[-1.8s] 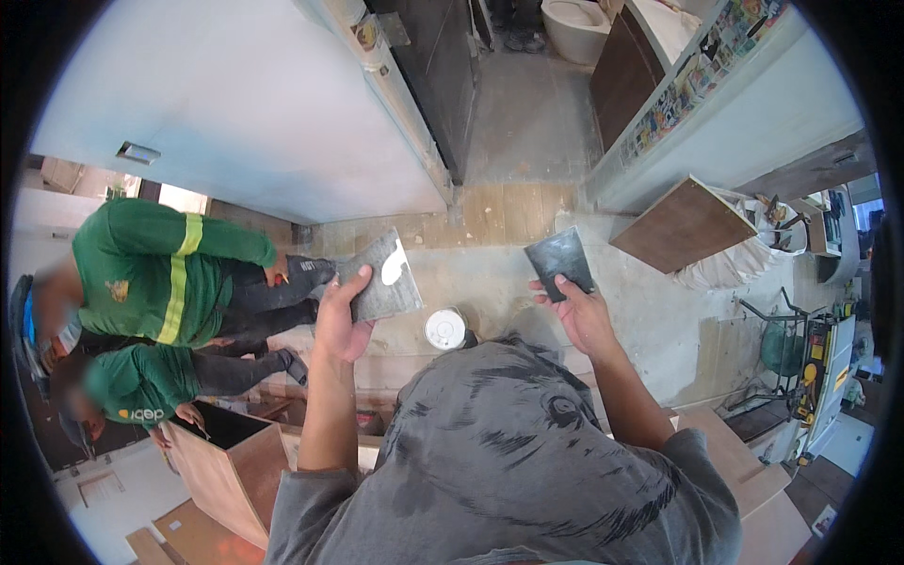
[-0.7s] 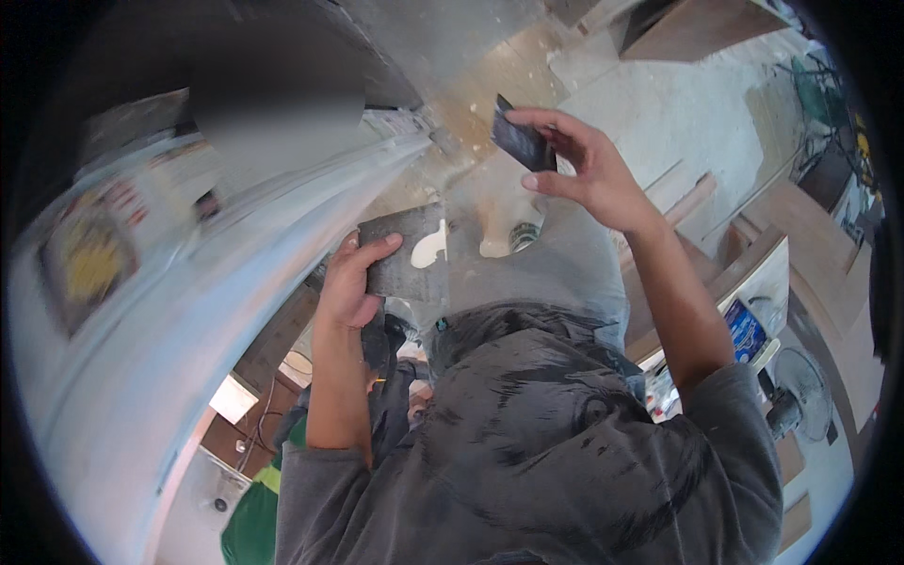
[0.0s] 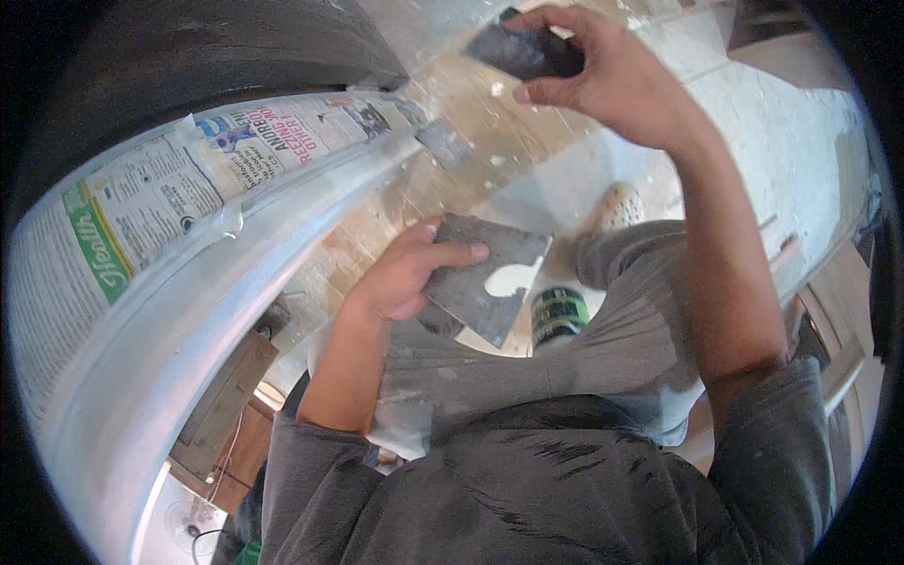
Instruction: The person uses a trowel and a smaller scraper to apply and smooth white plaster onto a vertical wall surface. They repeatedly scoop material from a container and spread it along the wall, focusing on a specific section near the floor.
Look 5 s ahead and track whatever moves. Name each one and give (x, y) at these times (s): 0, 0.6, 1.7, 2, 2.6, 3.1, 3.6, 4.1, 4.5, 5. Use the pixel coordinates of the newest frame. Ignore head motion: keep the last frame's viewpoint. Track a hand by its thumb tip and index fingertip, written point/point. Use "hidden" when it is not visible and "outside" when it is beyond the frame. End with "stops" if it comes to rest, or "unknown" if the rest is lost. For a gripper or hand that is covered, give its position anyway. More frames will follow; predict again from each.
wide gray metal scraper blade: (484, 277) (373, 372) (336, 342) (335, 302) (333, 293) stops
smaller dark metal scraper blade: (523, 49) (544, 372) (479, 254) (442, 152) (390, 147) (397, 166) (394, 140) (387, 147) (409, 151) (397, 147)
left hand: (482, 249)/(483, 224) (348, 375)/(345, 336) (316, 347)/(307, 311) (314, 293)/(314, 266) (314, 285)/(313, 259) stops
right hand: (533, 91)/(528, 37) (571, 379)/(512, 393) (496, 279)/(453, 262) (428, 147)/(412, 140) (381, 155)/(365, 144) (394, 175)/(376, 161) (387, 154)/(375, 139) (386, 162)/(373, 143) (405, 164)/(386, 150) (393, 160)/(383, 139)

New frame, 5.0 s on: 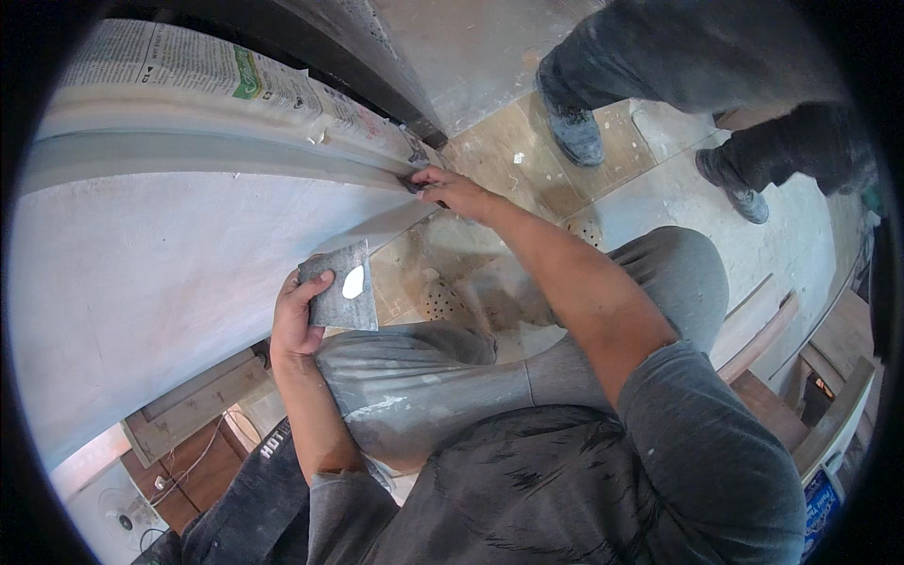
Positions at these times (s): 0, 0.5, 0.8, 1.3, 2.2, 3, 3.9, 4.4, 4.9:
wide gray metal scraper blade: (340, 287) (342, 272) (351, 261) (358, 260) (350, 280) stops
smaller dark metal scraper blade: (422, 189) (440, 223) (428, 204) (407, 246) (427, 189) (440, 198) (430, 203) (430, 197) (433, 208)
left hand: (327, 273)/(332, 259) (331, 258)/(334, 246) (338, 248)/(339, 238) (347, 251)/(349, 236) (338, 263)/(336, 253) stops
right hand: (417, 198)/(412, 182) (447, 232)/(430, 223) (450, 226)/(416, 209) (436, 270)/(404, 256) (430, 195)/(417, 186) (444, 206)/(430, 194) (431, 214)/(422, 198) (436, 208)/(425, 194) (438, 220)/(426, 203)

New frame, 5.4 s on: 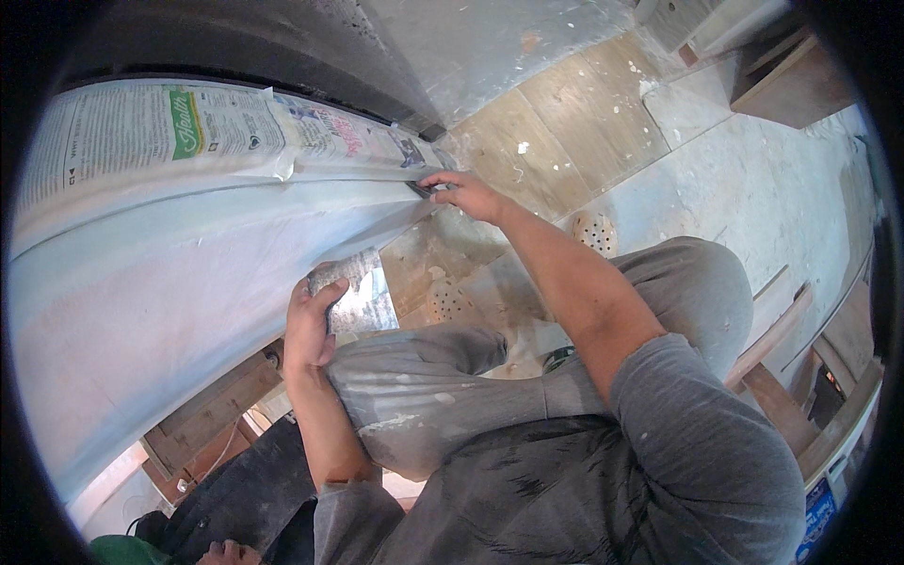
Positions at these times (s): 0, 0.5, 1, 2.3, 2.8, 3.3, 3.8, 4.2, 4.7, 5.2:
wide gray metal scraper blade: (355, 294) (359, 285) (368, 226) (366, 269) (360, 300) stops
smaller dark metal scraper blade: (425, 191) (459, 221) (442, 235) (495, 160) (459, 182) (441, 191) (460, 212) (447, 193) stops
left hand: (342, 281)/(340, 267) (344, 271)/(344, 257) (330, 233)/(352, 200) (348, 260)/(344, 236) (349, 289)/(349, 272) (345, 291)/(346, 279) stops
right hand: (434, 199)/(420, 185) (463, 227)/(448, 221) (475, 281)/(401, 217) (523, 175)/(488, 167) (459, 188)/(445, 183) (447, 197)/(434, 188) (464, 221)/(451, 207) (451, 203)/(443, 190) stops

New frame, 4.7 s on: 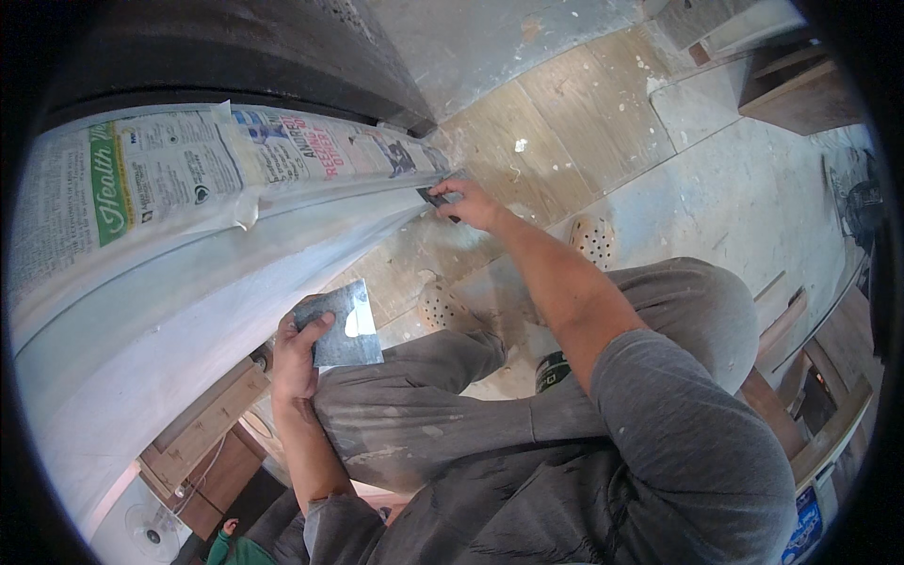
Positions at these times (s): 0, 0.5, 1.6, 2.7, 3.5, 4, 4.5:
wide gray metal scraper blade: (340, 326) (341, 322) (356, 275) (380, 432) (365, 304) (365, 319) (367, 321)
smaller dark metal scraper blade: (436, 202) (435, 198) (434, 225) (522, 444) (481, 179) (456, 191) (443, 193)
left hand: (329, 316)/(326, 301) (329, 312)/(328, 295) (324, 277)/(342, 247) (368, 442)/(362, 378) (363, 293)/(363, 275) (361, 304)/(361, 291) (364, 306)/(366, 295)
right hand: (440, 215)/(432, 197) (441, 213)/(430, 196) (506, 261)/(424, 196) (599, 455)/(512, 458) (484, 178)/(465, 175) (451, 195)/(439, 192) (446, 200)/(436, 190)

